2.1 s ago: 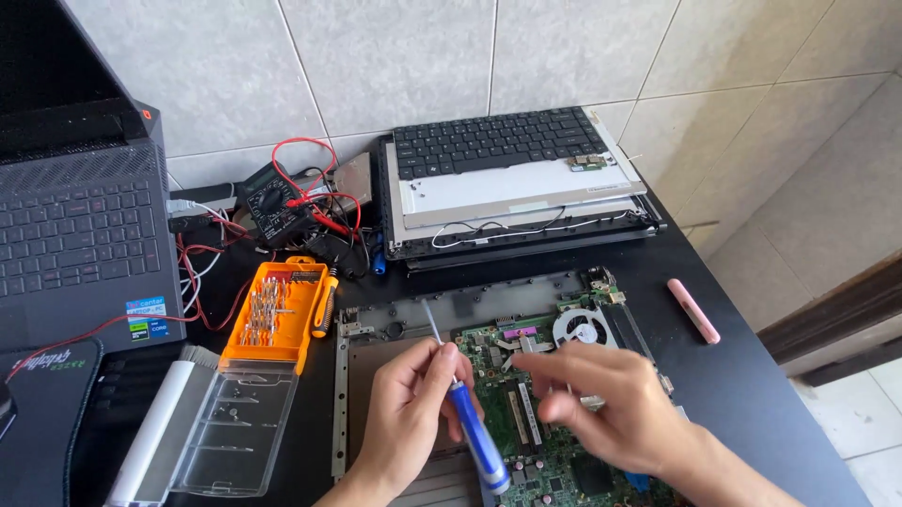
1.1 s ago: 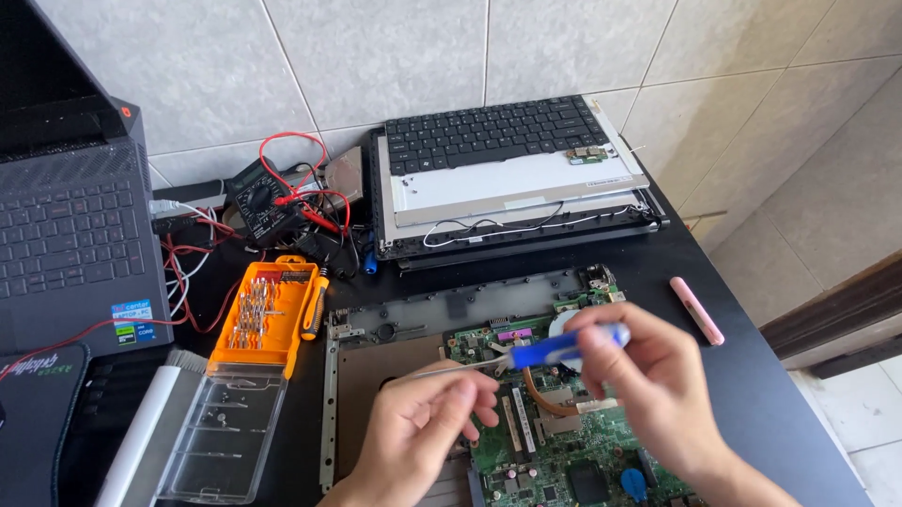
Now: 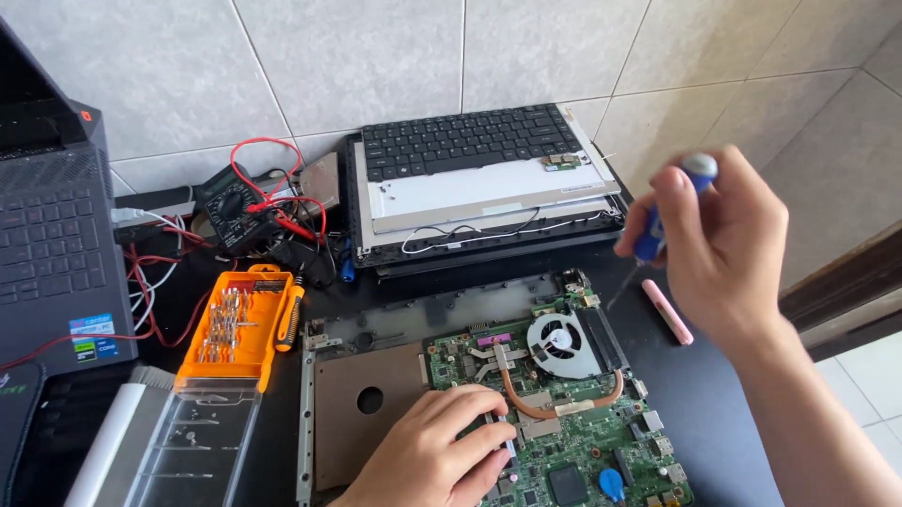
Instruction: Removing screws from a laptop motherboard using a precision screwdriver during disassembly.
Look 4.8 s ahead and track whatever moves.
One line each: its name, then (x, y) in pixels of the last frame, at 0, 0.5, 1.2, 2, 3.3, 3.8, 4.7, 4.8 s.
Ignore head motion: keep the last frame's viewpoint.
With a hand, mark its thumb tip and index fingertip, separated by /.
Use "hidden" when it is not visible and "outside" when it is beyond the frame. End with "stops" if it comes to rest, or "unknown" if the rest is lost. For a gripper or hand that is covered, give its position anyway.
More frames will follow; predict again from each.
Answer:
blue-handled screwdriver: (650, 242) (604, 221) (610, 223) (612, 223) (619, 243) stops
right hand: (670, 169)/(664, 197) (595, 186)/(596, 203) (598, 185)/(601, 205) (604, 185)/(607, 202) (612, 211)/(675, 245) (628, 234)/(626, 241) (610, 213)/(616, 207) (619, 214)/(605, 202)

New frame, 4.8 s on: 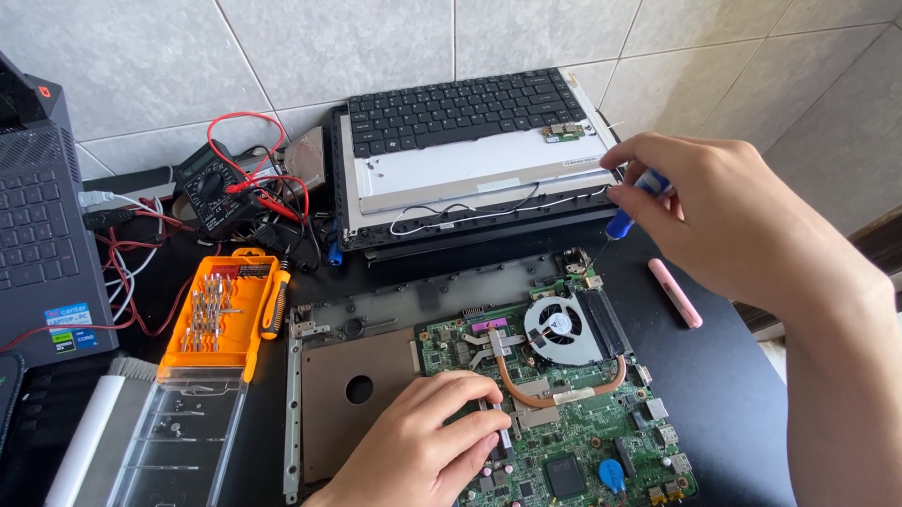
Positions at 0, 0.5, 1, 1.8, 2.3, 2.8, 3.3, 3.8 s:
right hand: (623, 191)/(608, 177) (618, 204)/(595, 175) (624, 209)/(598, 169) (623, 204)/(603, 176) (626, 210)/(599, 170) (602, 211)/(606, 167) (602, 211)/(600, 175) (615, 198)/(604, 171)

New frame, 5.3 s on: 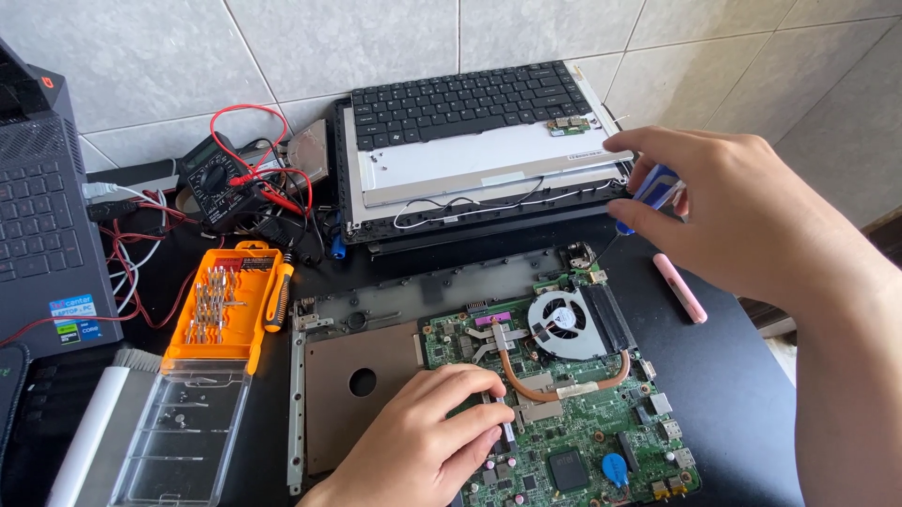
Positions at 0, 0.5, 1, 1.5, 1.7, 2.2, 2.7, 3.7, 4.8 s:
right hand: (619, 206)/(610, 148) (611, 203)/(614, 150) (621, 195)/(611, 160) (628, 200)/(602, 154) (611, 203)/(609, 135) (624, 189)/(614, 170) (632, 196)/(615, 169) (650, 196)/(614, 158) (611, 193)/(613, 147)

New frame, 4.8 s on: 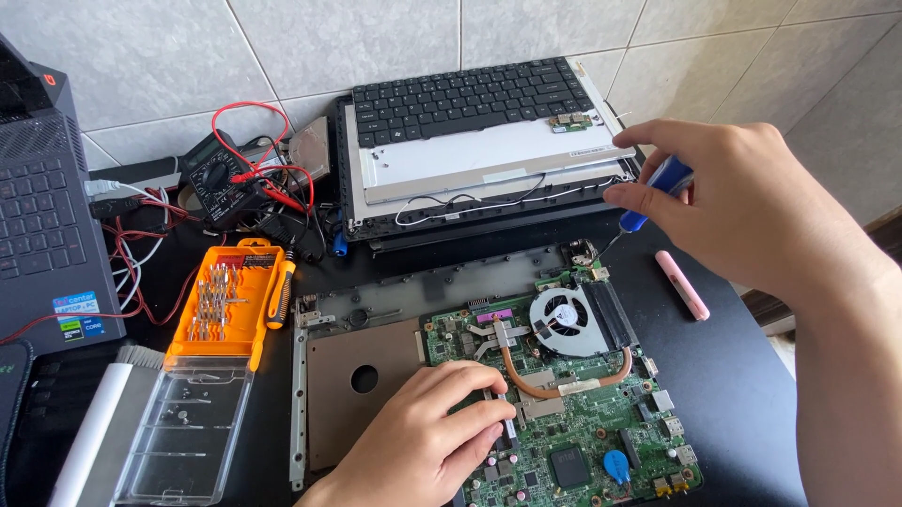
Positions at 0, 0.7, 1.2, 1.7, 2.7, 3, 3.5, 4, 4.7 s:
right hand: (614, 191)/(616, 144) (640, 201)/(618, 142) (638, 202)/(603, 151) (637, 198)/(620, 146) (648, 195)/(617, 150) (648, 201)/(628, 127) (651, 201)/(631, 118) (645, 201)/(625, 136) (644, 199)/(627, 134)

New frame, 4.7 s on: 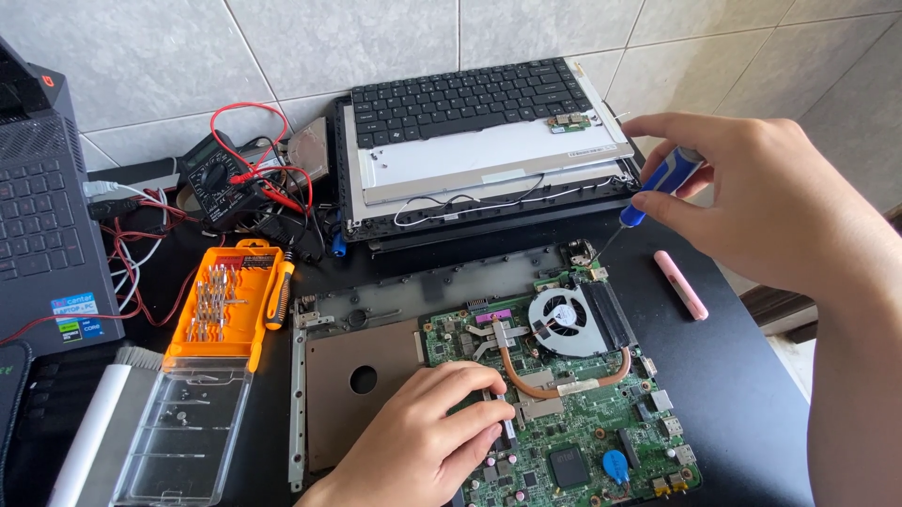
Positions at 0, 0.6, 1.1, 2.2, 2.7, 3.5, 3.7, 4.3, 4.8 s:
right hand: (642, 199)/(625, 134) (611, 200)/(614, 142) (624, 187)/(613, 151) (646, 202)/(617, 143) (644, 201)/(626, 125) (620, 184)/(628, 156) (633, 201)/(614, 171) (636, 201)/(609, 162) (640, 201)/(611, 156)

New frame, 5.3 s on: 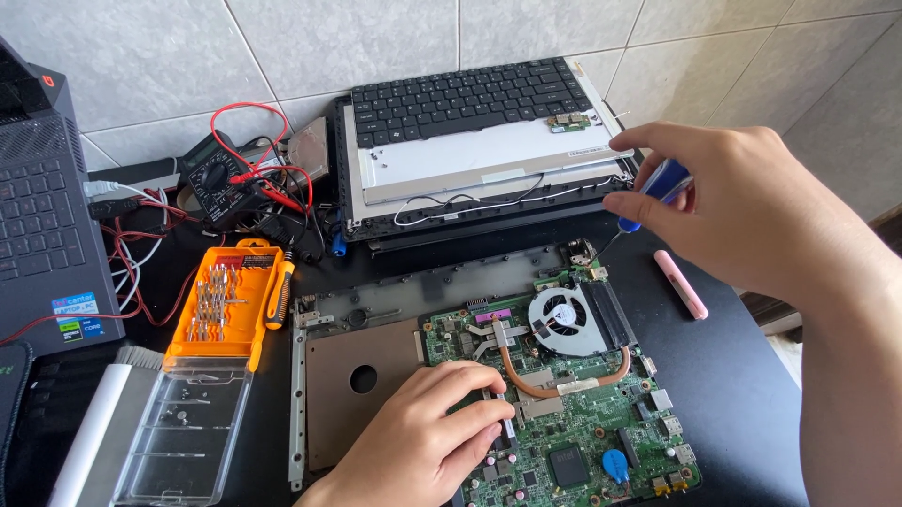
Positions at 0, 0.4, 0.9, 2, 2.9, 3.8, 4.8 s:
blue-handled screwdriver: (634, 217) (637, 217) (639, 214) (597, 239) (552, 277) (574, 246) (527, 243)
left hand: (497, 423)/(510, 416) (498, 423)/(509, 416) (497, 423)/(508, 417) (474, 393)/(485, 371) (456, 374)/(460, 369) (387, 310)/(392, 307) (378, 301)/(389, 294)
right hand: (614, 202)/(614, 149) (618, 197)/(617, 153) (629, 191)/(620, 161) (609, 204)/(582, 174) (556, 249)/(523, 209) (583, 221)/(552, 181) (511, 212)/(528, 164)

